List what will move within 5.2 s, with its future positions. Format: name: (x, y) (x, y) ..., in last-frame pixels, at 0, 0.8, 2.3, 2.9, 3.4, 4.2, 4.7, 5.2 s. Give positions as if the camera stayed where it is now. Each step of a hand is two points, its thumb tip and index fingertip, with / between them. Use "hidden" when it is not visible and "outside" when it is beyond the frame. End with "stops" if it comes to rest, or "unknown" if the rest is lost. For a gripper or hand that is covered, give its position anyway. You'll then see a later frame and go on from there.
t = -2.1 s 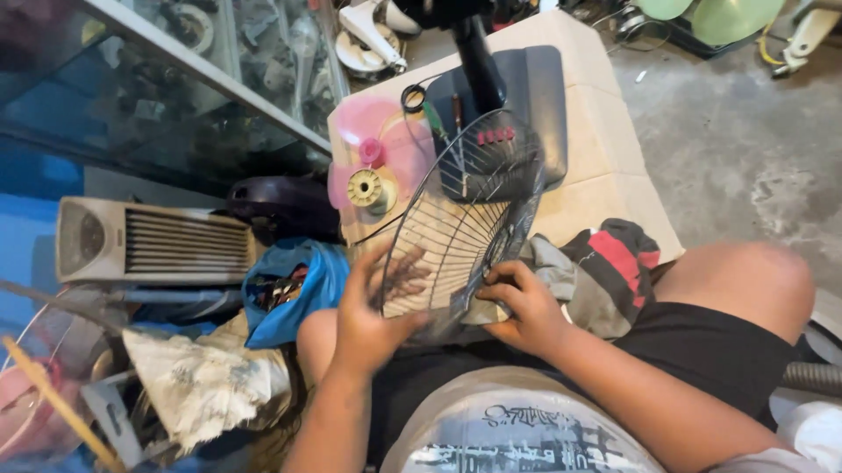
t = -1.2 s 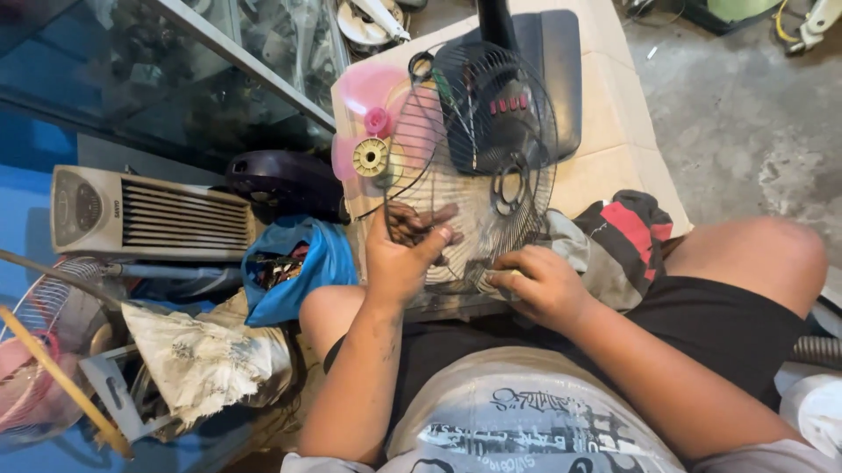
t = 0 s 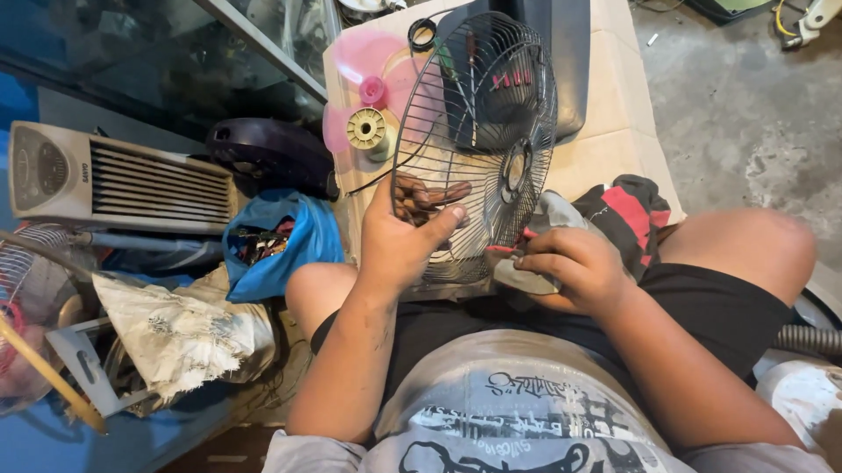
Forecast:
black wire fan grille: (476, 147) (473, 143) (493, 149) (442, 183) (455, 177) (479, 170) (472, 163) (460, 160)
grey, black and red rag: (599, 227) (589, 225) (593, 206) (582, 209) (586, 202) (591, 203) (597, 202) (582, 216)
left hand: (456, 209)/(420, 198) (461, 205)/(425, 197) (433, 227)/(468, 228) (434, 222)/(427, 182) (447, 220)/(449, 183) (445, 226)/(460, 212) (441, 226)/(456, 206) (442, 229)/(474, 216)
right hand: (526, 290)/(519, 262) (511, 287)/(508, 259) (539, 262)/(554, 244) (513, 256)/(524, 239) (509, 237)/(490, 226) (505, 230)/(495, 212) (505, 227)/(501, 212) (489, 262)/(483, 249)

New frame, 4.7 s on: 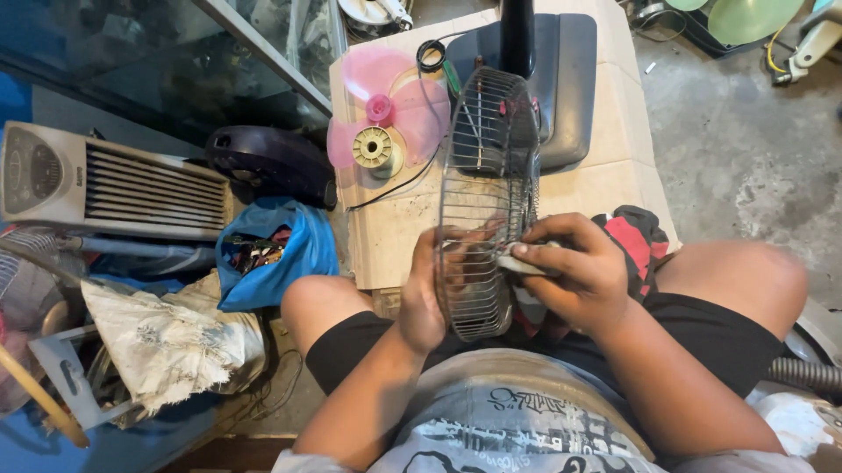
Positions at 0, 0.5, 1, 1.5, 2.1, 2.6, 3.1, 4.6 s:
black wire fan grille: (489, 201) (481, 202) (467, 203) (468, 207) (478, 220) (472, 227) (461, 214) (456, 213)
grey, black and red rag: (616, 250) (598, 260) (591, 263) (605, 263) (561, 295) (558, 256) (586, 239) (547, 280)
left hand: (457, 263)/(471, 242) (463, 271)/(492, 256) (435, 267)/(459, 235) (458, 292)/(466, 278) (475, 312)/(481, 303) (469, 339)/(484, 315) (445, 313)/(457, 292) (450, 313)/(459, 293)
right hand: (521, 267)/(519, 253) (503, 299)/(497, 286) (499, 324)/(496, 315) (491, 242)/(497, 211) (524, 190)/(516, 188) (534, 129)/(534, 122) (538, 325)/(528, 319) (535, 288)/(533, 263)

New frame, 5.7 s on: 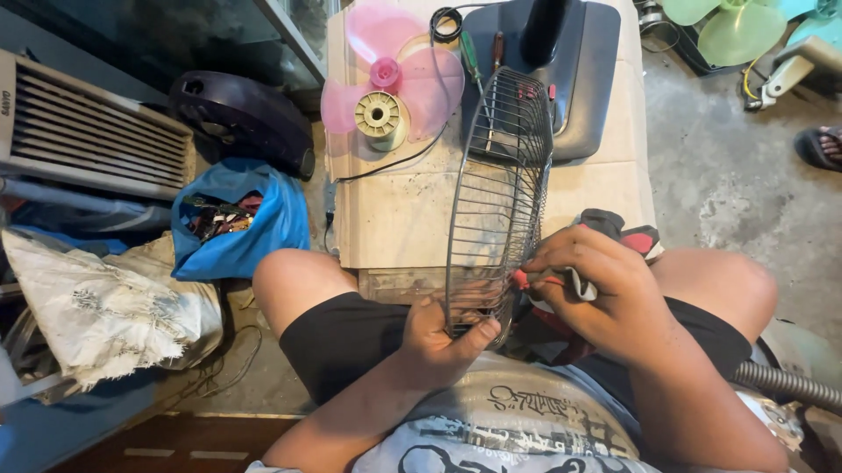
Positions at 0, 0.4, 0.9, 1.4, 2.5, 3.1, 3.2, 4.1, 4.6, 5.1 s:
grey, black and red rag: (581, 282) (582, 282) (580, 279) (605, 247) (609, 242) (604, 255) (607, 245) (571, 312) (579, 301) (577, 305)
left hand: (493, 323)/(500, 306) (480, 271)/(495, 259) (484, 247)/(492, 258) (474, 252)/(501, 262) (517, 311)/(501, 255) (514, 318)/(502, 246) (517, 307)/(496, 247) (510, 303)/(488, 270) (512, 302)/(499, 272) (512, 308)/(508, 280)
right hand: (536, 277)/(535, 268) (533, 282)/(537, 277) (537, 295)/(549, 266) (541, 295)/(542, 287) (550, 290)/(537, 271) (535, 319)/(534, 304) (537, 281)/(535, 261) (546, 265)/(551, 244) (565, 288)/(566, 268) (558, 287)/(557, 267)

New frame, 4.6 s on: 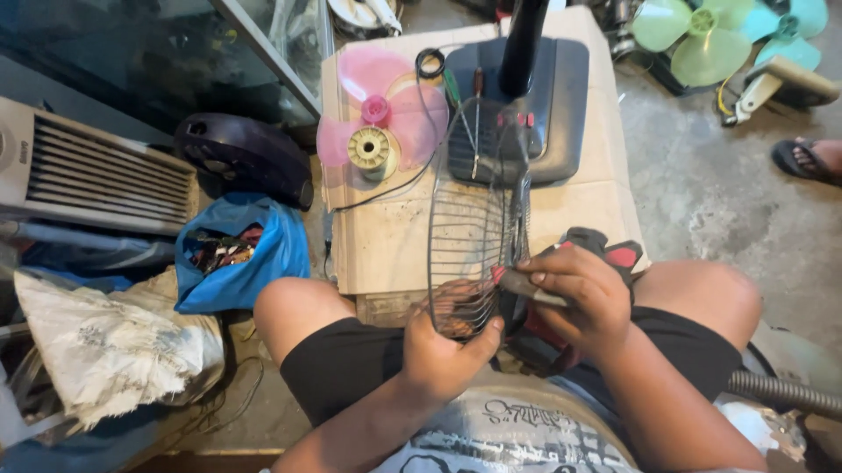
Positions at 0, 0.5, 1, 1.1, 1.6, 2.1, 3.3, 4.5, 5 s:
black wire fan grille: (479, 217) (480, 220) (475, 219) (476, 218) (476, 224) (482, 237) (493, 233) (478, 230) (493, 228)
grey, black and red rag: (553, 313) (552, 317) (549, 308) (546, 308) (545, 303) (552, 310) (562, 286) (566, 313) (603, 283)
left hand: (495, 317)/(482, 289) (495, 323)/(490, 296) (493, 320)/(487, 306) (492, 322)/(487, 298) (500, 324)/(474, 280) (416, 294)/(494, 279) (479, 265)/(489, 291) (505, 323)/(468, 253) (512, 333)/(499, 268)
right hand: (540, 301)/(540, 283) (533, 300)/(531, 282) (549, 304)/(552, 284) (543, 304)/(548, 286) (533, 293)/(530, 278) (524, 290)/(518, 273) (518, 309)/(525, 288) (528, 262)/(524, 248) (505, 312)/(506, 300)

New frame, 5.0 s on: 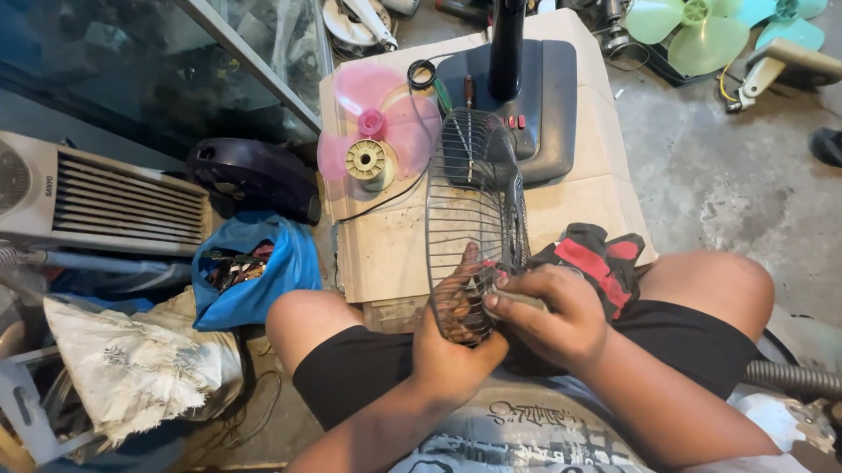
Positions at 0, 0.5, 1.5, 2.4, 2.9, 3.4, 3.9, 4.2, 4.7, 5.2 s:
black wire fan grille: (478, 227) (476, 242) (444, 214) (438, 214) (438, 217) (446, 229) (474, 218) (478, 216) (480, 217) (474, 201)
grey, black and red rag: (585, 273) (590, 273) (557, 278) (541, 276) (546, 269) (551, 272) (553, 269) (558, 267) (565, 271) (550, 295)
left hand: (502, 329)/(485, 266) (505, 354)/(489, 303) (472, 312)/(459, 289) (469, 315)/(464, 291) (478, 314)/(468, 290) (472, 295)/(472, 272) (496, 304)/(488, 274) (497, 308)/(484, 274) (428, 304)/(483, 292) (488, 308)/(465, 267)
right hand: (494, 308)/(492, 295) (519, 318)/(513, 289) (509, 316)/(500, 310) (510, 318)/(501, 302) (496, 322)/(487, 300) (493, 316)/(484, 296) (512, 320)/(504, 292) (509, 315)/(504, 296) (506, 322)/(506, 315) (512, 270)/(512, 272)

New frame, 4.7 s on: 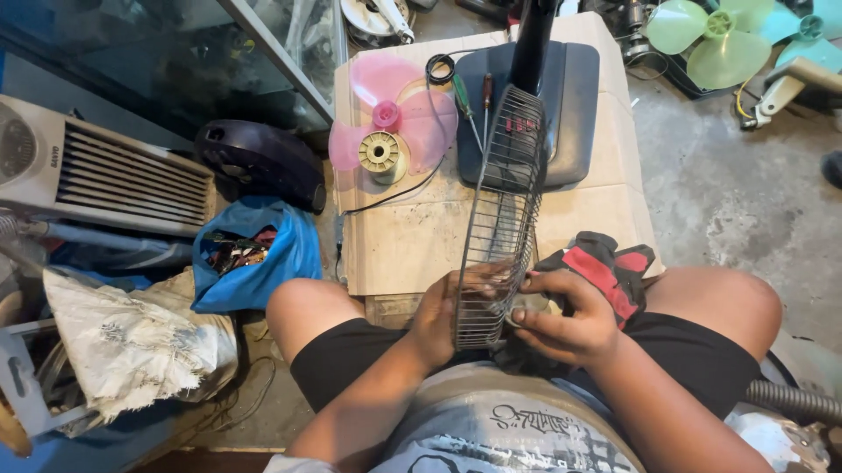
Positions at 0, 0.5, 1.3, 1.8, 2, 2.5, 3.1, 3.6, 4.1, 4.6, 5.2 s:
black wire fan grille: (501, 218) (495, 201) (485, 204) (493, 206) (487, 202) (482, 204) (482, 205) (486, 210) (490, 211) (484, 218) (500, 215)
grey, black and red rag: (583, 279) (563, 301) (552, 321) (553, 326) (579, 288) (548, 304) (545, 304) (556, 304) (566, 298) (594, 275) (595, 269)
left hand: (444, 303)/(497, 294) (502, 311)/(481, 268) (499, 315)/(475, 259) (496, 315)/(479, 268) (497, 309)/(479, 276) (488, 313)/(483, 275) (491, 309)/(480, 275) (495, 322)/(479, 275) (482, 270)/(490, 263) (475, 260)/(481, 263) (473, 263)/(481, 270)
right hand: (518, 326)/(520, 319) (526, 273)/(526, 276) (517, 264)/(514, 272) (522, 278)/(518, 275) (512, 295)/(509, 295) (535, 316)/(535, 312) (537, 317)/(537, 314) (527, 312)/(522, 290) (516, 307)/(510, 287) (521, 308)/(512, 289) (522, 320)/(521, 291)

